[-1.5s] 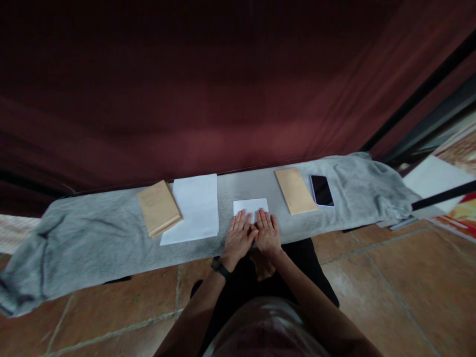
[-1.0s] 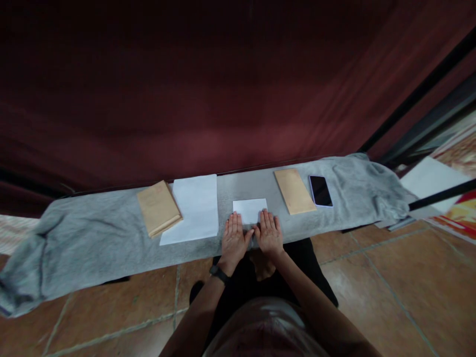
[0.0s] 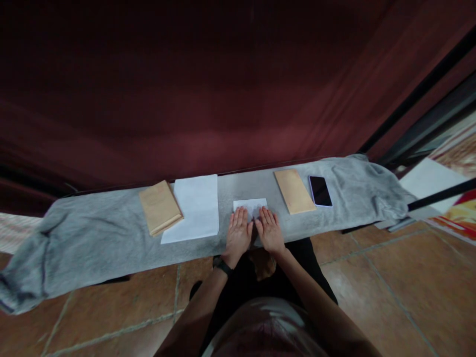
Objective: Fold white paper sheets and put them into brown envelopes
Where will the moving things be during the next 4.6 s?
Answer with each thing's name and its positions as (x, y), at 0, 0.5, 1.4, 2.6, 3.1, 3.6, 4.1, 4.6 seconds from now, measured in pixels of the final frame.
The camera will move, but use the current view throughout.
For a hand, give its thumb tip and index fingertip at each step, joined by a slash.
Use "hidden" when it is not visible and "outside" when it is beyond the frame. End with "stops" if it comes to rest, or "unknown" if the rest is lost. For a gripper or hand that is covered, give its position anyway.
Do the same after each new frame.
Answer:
left hand: (249, 224)/(246, 211) (250, 222)/(251, 209) (245, 221)/(237, 208) (241, 221)/(233, 210) (242, 221)/(233, 209) (249, 219)/(248, 206) (249, 215)/(249, 202) (248, 213)/(244, 202)
right hand: (257, 223)/(259, 211) (251, 220)/(252, 209) (256, 219)/(263, 206) (261, 220)/(268, 208) (262, 220)/(268, 208) (254, 215)/(253, 206) (250, 212)/(250, 203) (255, 213)/(260, 201)

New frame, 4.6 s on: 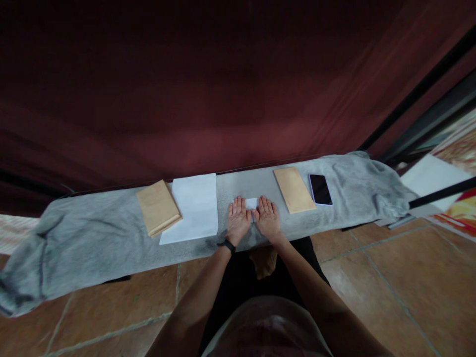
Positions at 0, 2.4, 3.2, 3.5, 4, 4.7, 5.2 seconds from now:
left hand: (248, 213)/(243, 201) (248, 213)/(241, 201) (252, 214)/(248, 202) (255, 218)/(255, 204) (245, 215)/(238, 203) (237, 218)/(232, 208) (240, 224)/(243, 212)

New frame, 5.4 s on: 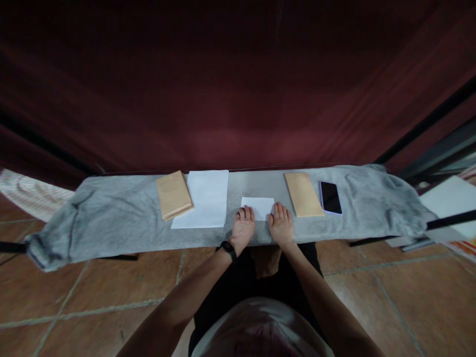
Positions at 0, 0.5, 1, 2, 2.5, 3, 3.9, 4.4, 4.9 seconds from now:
left hand: (248, 220)/(252, 209) (251, 221)/(255, 210) (247, 223)/(254, 215) (251, 220)/(252, 215) (254, 212)/(255, 201) (250, 212)/(246, 199) (245, 220)/(245, 210) (242, 223)/(249, 215) (182, 206)/(183, 203)
right hand: (271, 216)/(275, 205) (263, 225)/(262, 213) (269, 231)/(267, 216) (263, 218)/(261, 209) (259, 212)/(259, 202) (264, 212)/(269, 201) (274, 219)/(278, 207) (262, 221)/(261, 211) (262, 221)/(260, 210)

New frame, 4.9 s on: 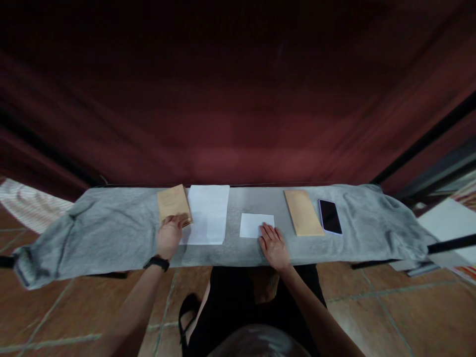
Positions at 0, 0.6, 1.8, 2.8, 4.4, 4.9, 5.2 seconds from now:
brown envelope: (173, 205) (167, 204) (229, 233) (245, 243) (252, 246) (252, 243) (245, 239)
left hand: (181, 222)/(183, 218) (171, 224)/(171, 222) (249, 266)/(254, 243) (244, 264)/(251, 229) (242, 262)/(251, 229) (245, 259)/(251, 227) (235, 253)/(234, 224)
right hand: (262, 239)/(260, 228) (262, 239)/(261, 228) (256, 246)/(252, 244) (267, 245)/(265, 242) (273, 238)/(265, 244) (278, 234)/(270, 241) (277, 232)/(277, 231)

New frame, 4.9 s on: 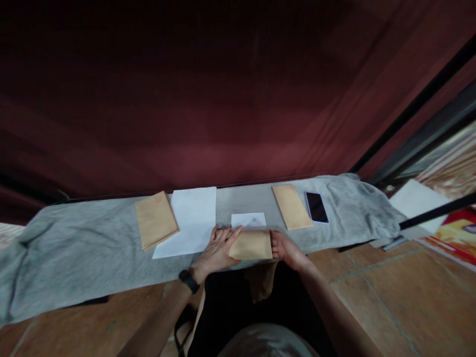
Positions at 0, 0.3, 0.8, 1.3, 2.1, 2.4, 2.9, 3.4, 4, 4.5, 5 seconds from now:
folded white paper: (248, 221) (248, 221) (247, 223) (269, 223) (264, 233) (263, 235) (261, 231) hidden hidden hidden hidden
brown envelope: (245, 244) (237, 241) (221, 243) (221, 243) (222, 244) (225, 245) (237, 243) (238, 244) (240, 242) (244, 219) (245, 220)
left hand: (238, 262)/(242, 228) (228, 257)/(224, 227) (211, 260)/(204, 234) (212, 260)/(204, 233) (212, 262)/(205, 234) (214, 261)/(209, 232) (227, 258)/(224, 228) (225, 259)/(225, 229) (226, 252)/(230, 226) (247, 236)/(240, 229) (237, 234)/(233, 219)
right hand: (269, 231)/(263, 239) (268, 229)/(268, 228) (259, 228)/(261, 225) (282, 227)/(281, 223) (277, 234)/(276, 236) (273, 235)/(273, 240) (257, 239)/(256, 248) (256, 246)/(257, 252) (258, 239)/(257, 239) (262, 233)/(260, 233) (267, 234)/(262, 228)

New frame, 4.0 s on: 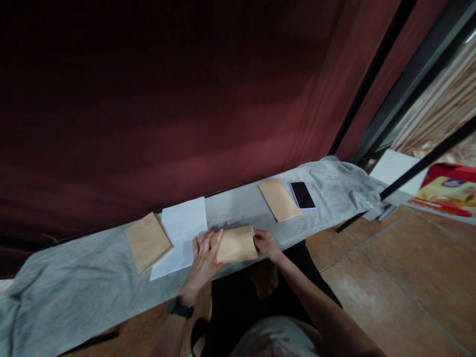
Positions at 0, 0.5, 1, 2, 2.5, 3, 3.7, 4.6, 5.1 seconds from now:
brown envelope: (234, 245) (234, 222) stops
left hand: (223, 258)/(221, 231) (239, 238)/(233, 232) (231, 238)/(225, 224) (249, 214)/(249, 204) (251, 228)/(253, 216) (257, 251)/(258, 238) (256, 255)/(258, 240) (254, 256)/(256, 244) (252, 257)/(255, 251)
right hand: (251, 238)/(250, 238) (253, 232)/(251, 233) (259, 231)/(254, 226) (254, 238)/(246, 231) (257, 234)/(251, 233) (245, 232)/(238, 224) (235, 213)/(233, 204) (239, 230)/(233, 218) (242, 241)/(235, 230)

